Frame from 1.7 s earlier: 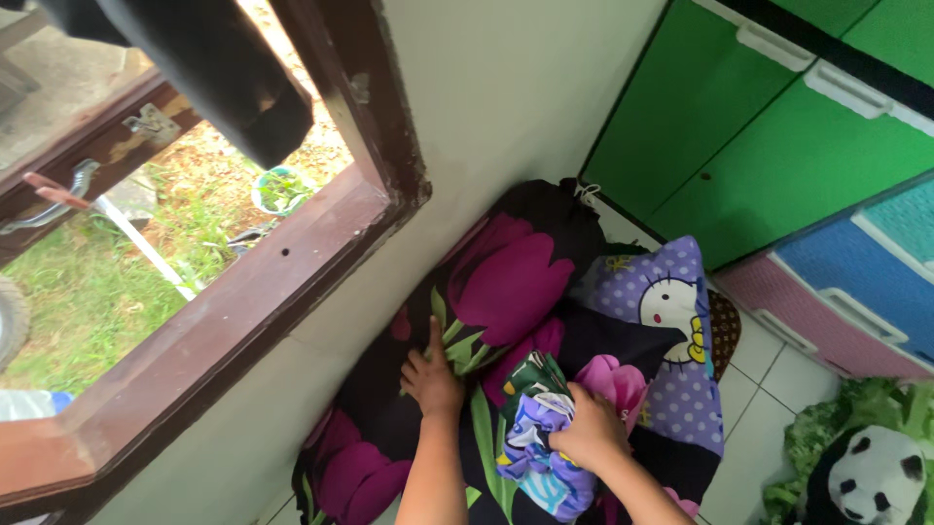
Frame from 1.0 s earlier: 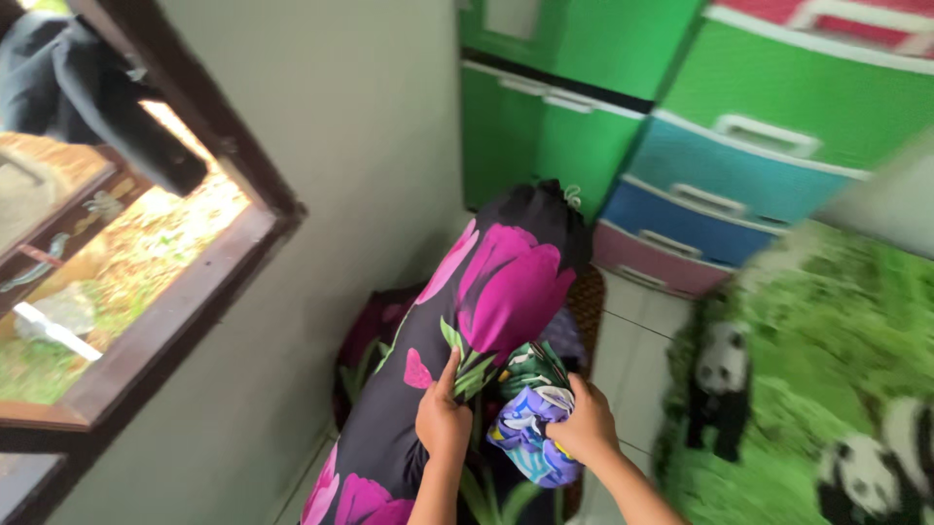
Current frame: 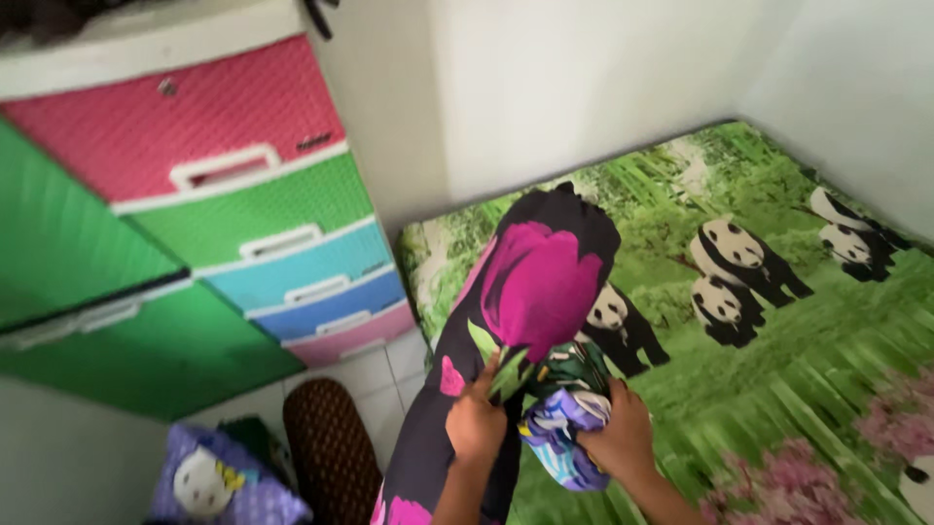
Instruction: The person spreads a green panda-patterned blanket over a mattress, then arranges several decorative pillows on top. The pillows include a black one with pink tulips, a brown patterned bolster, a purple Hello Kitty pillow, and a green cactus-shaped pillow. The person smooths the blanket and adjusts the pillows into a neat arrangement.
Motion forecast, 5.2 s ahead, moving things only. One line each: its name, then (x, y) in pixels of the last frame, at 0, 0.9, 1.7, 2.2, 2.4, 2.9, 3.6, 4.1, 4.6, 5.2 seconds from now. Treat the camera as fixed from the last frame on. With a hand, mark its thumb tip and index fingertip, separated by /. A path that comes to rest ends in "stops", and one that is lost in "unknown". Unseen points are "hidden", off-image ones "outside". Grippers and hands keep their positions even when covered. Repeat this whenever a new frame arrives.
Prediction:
black tulip-print bolster: (489, 365) (594, 313) (635, 350) (639, 360) (656, 364) (699, 385) outside outside stops
folded purple patterned cloth bundle: (569, 435) (673, 378) (685, 411) (680, 475) stops
folded dark green cloth bundle: (572, 367) (659, 344) (645, 379) (612, 439) (620, 443) stops
left hand: (491, 401)/(494, 351) (606, 321)/(641, 301) (608, 364)/(619, 368) (597, 431)/(581, 427) (604, 432)/(592, 424) (617, 425)/(608, 410) (732, 417)/(690, 394) (784, 392)/(783, 373) (628, 421)/(623, 405) outside
right hand: (580, 428)/(608, 373) (675, 387)/(691, 354) (691, 415)/(673, 385) (656, 411)/(660, 385) (648, 403)/(645, 348) (695, 385)/(693, 368) outside (791, 390)/(787, 371) (627, 411)/(624, 383) outside

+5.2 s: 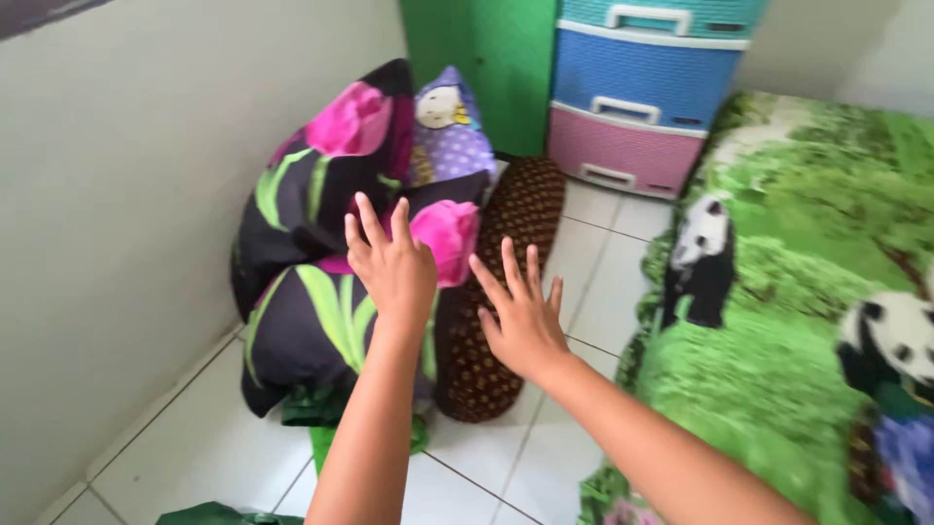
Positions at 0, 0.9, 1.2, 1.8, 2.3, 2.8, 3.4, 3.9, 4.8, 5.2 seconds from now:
black tulip-print pillow: (324, 182) (302, 180) (245, 165) (336, 258) (396, 257) (744, 265) outside hidden hidden hidden
left hand: (419, 240)/(403, 200) (320, 219)/(303, 181) (301, 119)/(302, 83) (347, 215)/(324, 182) (330, 207)/(308, 230) (712, 149)/(646, 212) unknown
right hand: (481, 314)/(474, 259) (426, 390)/(402, 335) (432, 378)/(405, 334) (504, 248)/(549, 232) (519, 313)/(569, 262) outside unknown

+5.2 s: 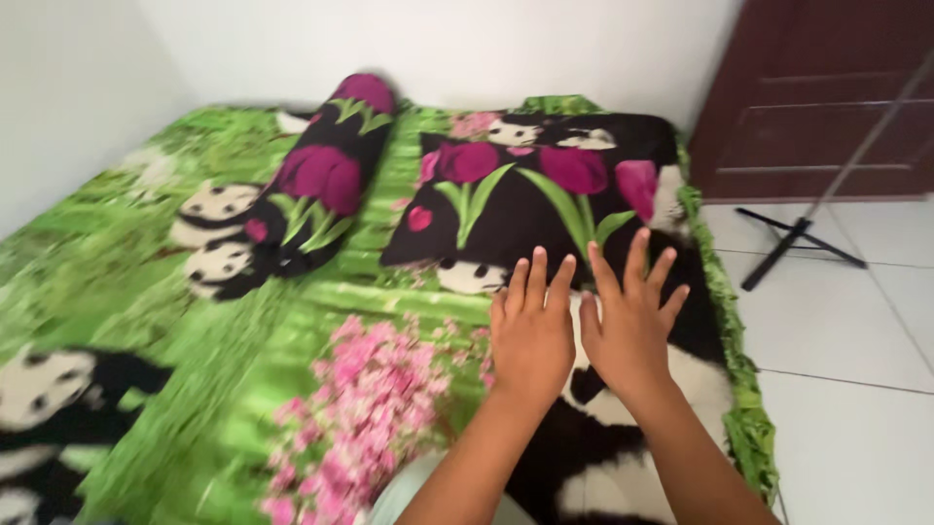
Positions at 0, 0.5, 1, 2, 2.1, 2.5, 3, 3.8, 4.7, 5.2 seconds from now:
brown patterned bolster: outside outside outside outside outside outside outside outside outside (184, 326)
left hand: (565, 305)/(563, 258) (341, 424)/(306, 385) outside outside outside outside outside outside outside (115, 301)/(110, 298)
right hand: (581, 298)/(591, 248) (362, 424)/(316, 367) outside outside outside outside outside outside outside (203, 406)/(230, 321)

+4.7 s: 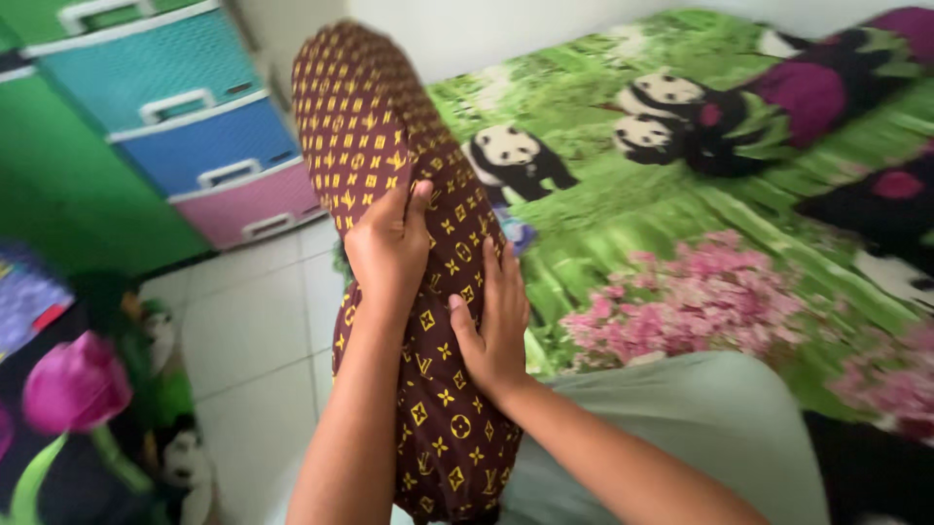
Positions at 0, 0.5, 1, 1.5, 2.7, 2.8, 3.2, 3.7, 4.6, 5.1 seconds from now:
brown patterned bolster: (416, 270) (673, 140) (838, 88) (897, 133) stops
folded purple patterned cloth bundle: (514, 233) (514, 233) (514, 233) (514, 233) (514, 233) (514, 233) (514, 233) (514, 233) (514, 233) (497, 264)
left hand: (425, 187)/(413, 207) (711, 82)/(699, 82) (926, 0)/outside (819, 183)/(835, 166) outside outside (926, 403)/outside (765, 313)/(781, 263) (479, 273)/(463, 239) (470, 302)/(457, 284)
right hand: (453, 302)/(493, 246) (671, 193)/(753, 142) (846, 101)/(927, 63) (848, 176)/(903, 128) outside outside (926, 399)/outside (773, 326)/(814, 258) (516, 271)/(520, 221) (478, 320)/(492, 257)

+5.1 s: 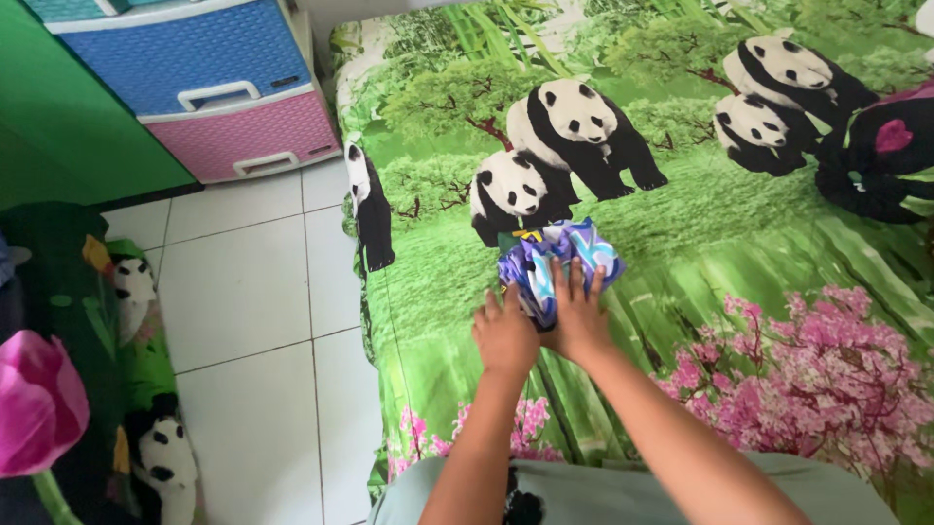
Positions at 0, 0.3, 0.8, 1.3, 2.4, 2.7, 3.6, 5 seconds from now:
black tulip-print pillow: (37, 430) (37, 430) (37, 430) (37, 430) (37, 430) (37, 430) (37, 430) outside
purple Hello Kitty pillow: outside outside outside outside outside outside outside (181, 322)
folded purple patterned cloth bundle: (559, 265) (559, 266) (614, 278) (759, 279) (720, 357) stops
folded dark green cloth bundle: (518, 248) (523, 244) (566, 267) (634, 287) (601, 335) stops
left hand: (522, 311)/(508, 284) (527, 291)/(507, 284) (594, 294)/(559, 278) (607, 318)/(591, 292) (482, 353)/(466, 327) (359, 370)/(334, 341) (66, 272)/(27, 238) (238, 479)/(213, 487)
right hand: (530, 335)/(558, 261) (540, 335)/(551, 266) (600, 322)/(622, 284) (705, 338)/(744, 301) (504, 360)/(504, 295) (373, 367)/(360, 311) (278, 405)/(249, 341) (239, 414)/(234, 351)

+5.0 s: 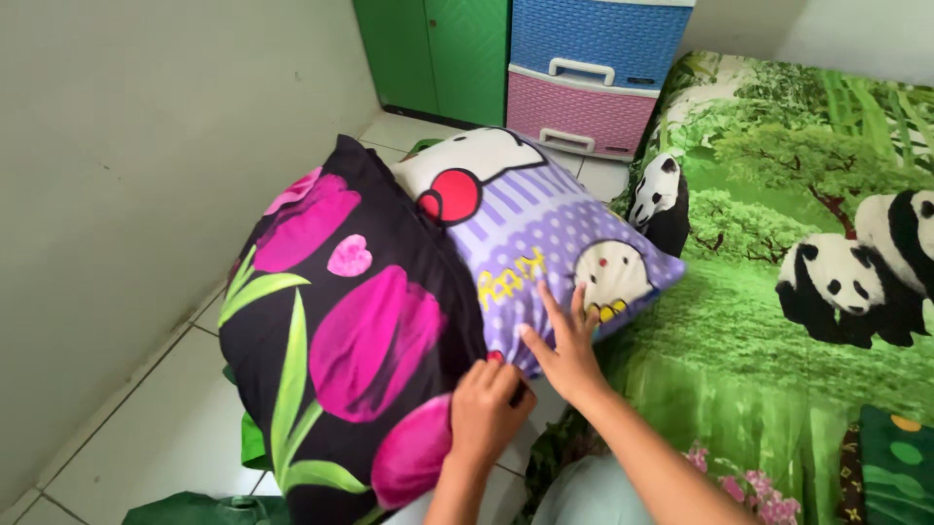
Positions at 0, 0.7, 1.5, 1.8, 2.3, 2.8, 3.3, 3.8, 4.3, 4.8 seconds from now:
black tulip-print pillow: (350, 335) (382, 342) (457, 257) outside hidden hidden outside outside outside hidden
purple Hello Kitty pillow: (533, 241) (592, 255) (592, 255) (592, 255) (592, 255) hidden hidden hidden hidden hidden
left hand: (527, 388)/(515, 382) (407, 333)/(311, 324) (525, 243)/(509, 230) (909, 230)/(885, 213) unknown
right hand: (520, 335)/(543, 284) (502, 371)/(509, 323) (515, 419)/(593, 278) (703, 374)/outside unknown

